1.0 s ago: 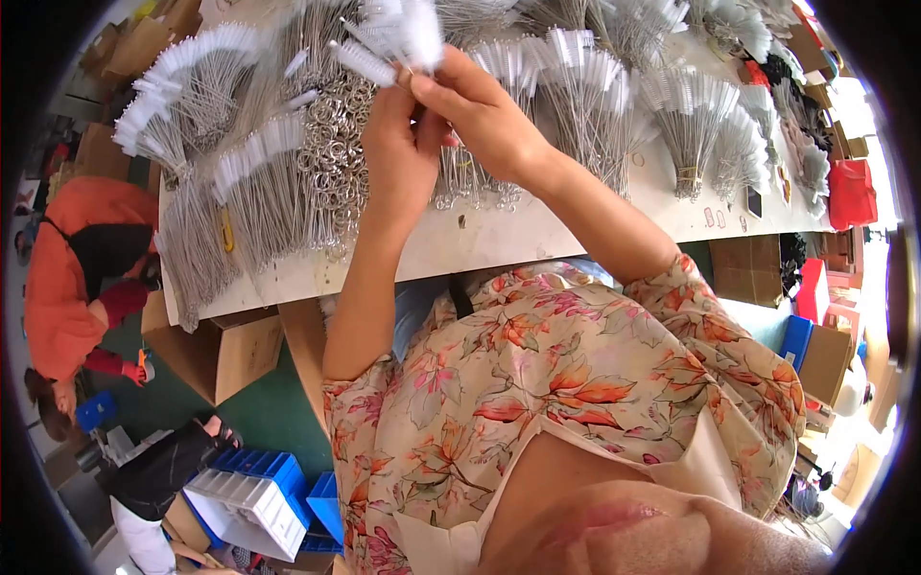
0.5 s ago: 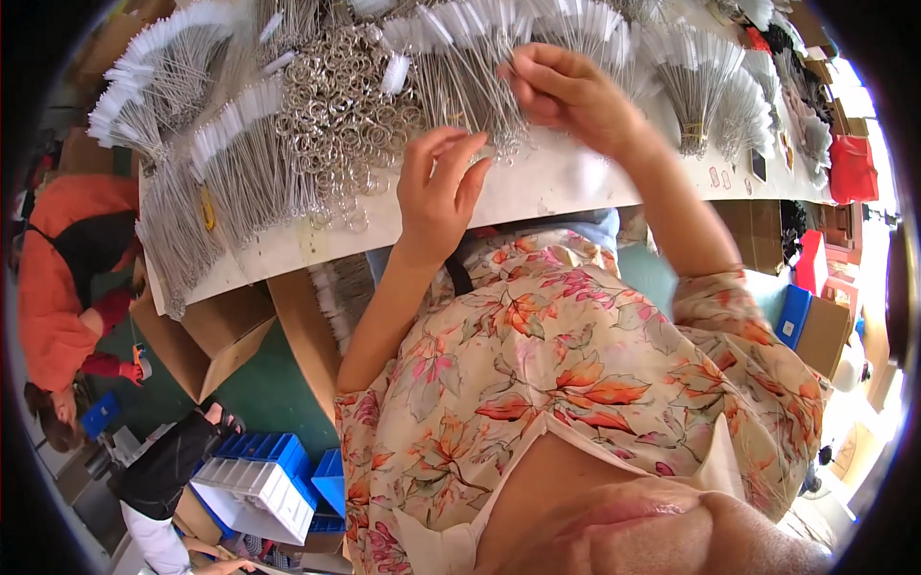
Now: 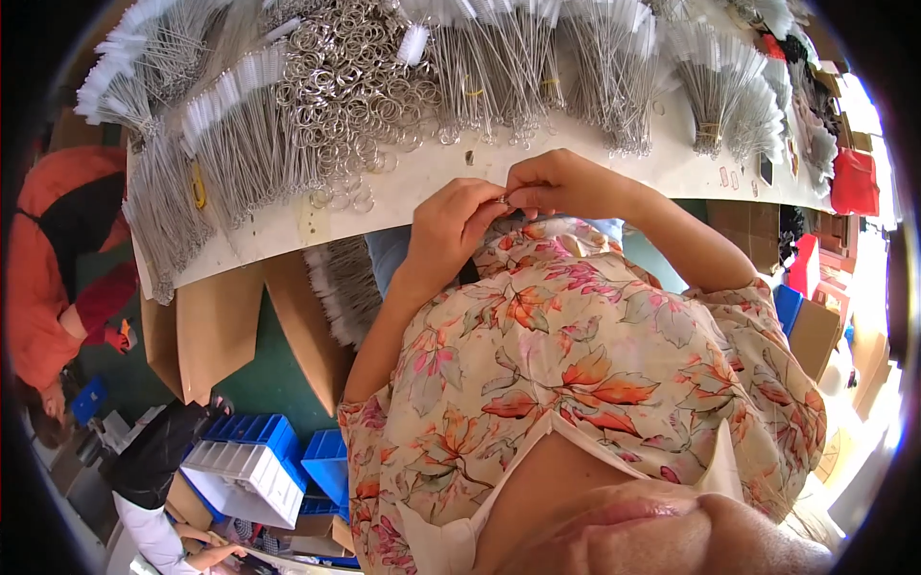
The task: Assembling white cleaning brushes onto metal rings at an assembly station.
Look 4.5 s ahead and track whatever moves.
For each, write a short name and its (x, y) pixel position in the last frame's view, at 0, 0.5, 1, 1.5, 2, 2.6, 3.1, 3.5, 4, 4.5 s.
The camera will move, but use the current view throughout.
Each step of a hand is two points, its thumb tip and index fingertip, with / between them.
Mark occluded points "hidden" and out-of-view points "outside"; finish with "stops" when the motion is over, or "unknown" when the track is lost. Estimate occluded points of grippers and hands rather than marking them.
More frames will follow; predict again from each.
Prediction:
bunch of white-bristled wire brushes: (515, 201) (614, 163) (572, 155) (492, 130) (523, 156) (488, 121) (462, 127) (475, 145) (609, 175) (550, 158)
silver metal ring: hidden hidden hidden (420, 119) (432, 161) (410, 137) (402, 137) (413, 207) hidden hidden
left hand: (501, 204)/(498, 182) (444, 173)/(440, 159) (398, 143)/(392, 136) (404, 103)/(406, 104) (417, 128)/(419, 105) (399, 160)/(384, 107) (394, 155)/(388, 105) (362, 127)/(370, 91) (369, 178)/(368, 170) (374, 135)/(388, 137)
right hand: (519, 200)/(521, 210) (551, 188)/(557, 192) (497, 156)/(493, 150) (457, 122)/(451, 122) (458, 168)/(451, 162) (450, 128)/(437, 130) (424, 126)/(419, 136) (438, 158)/(435, 153) (527, 187)/(526, 182) (469, 163)/(472, 155)

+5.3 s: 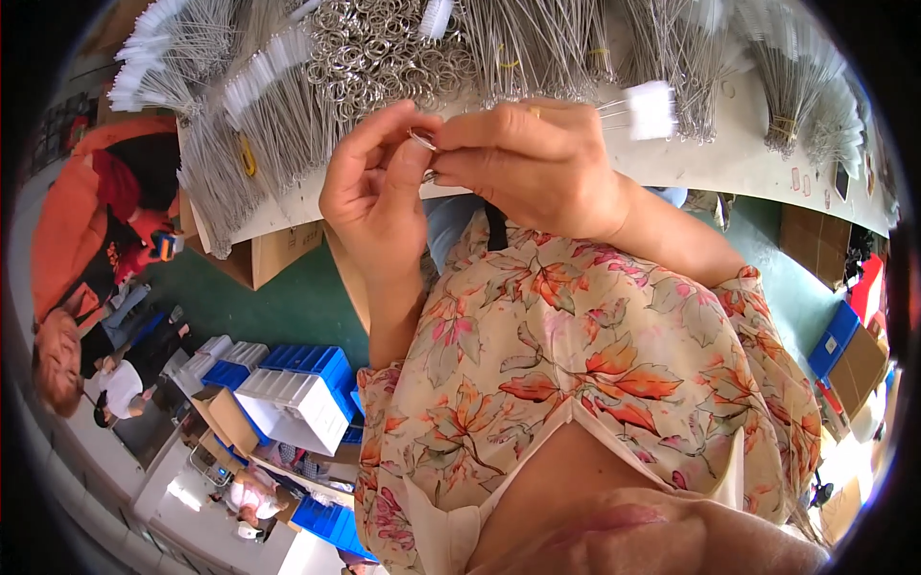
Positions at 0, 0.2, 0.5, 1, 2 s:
bunch of white-bristled wire brushes: (583, 119) (585, 112) (579, 109) (461, 115) (589, 142)
silver metal ring: (422, 141) (412, 148) (405, 157) (396, 136) (494, 167)
left hand: (413, 140)/(395, 103) (409, 163)/(388, 112) (408, 171)/(385, 123) (394, 150)/(368, 112) (222, 148)/(219, 156)
right hand: (466, 174)/(451, 162) (478, 182)/(458, 173) (476, 190)/(448, 169) (406, 136)/(406, 139) (514, 166)/(504, 158)

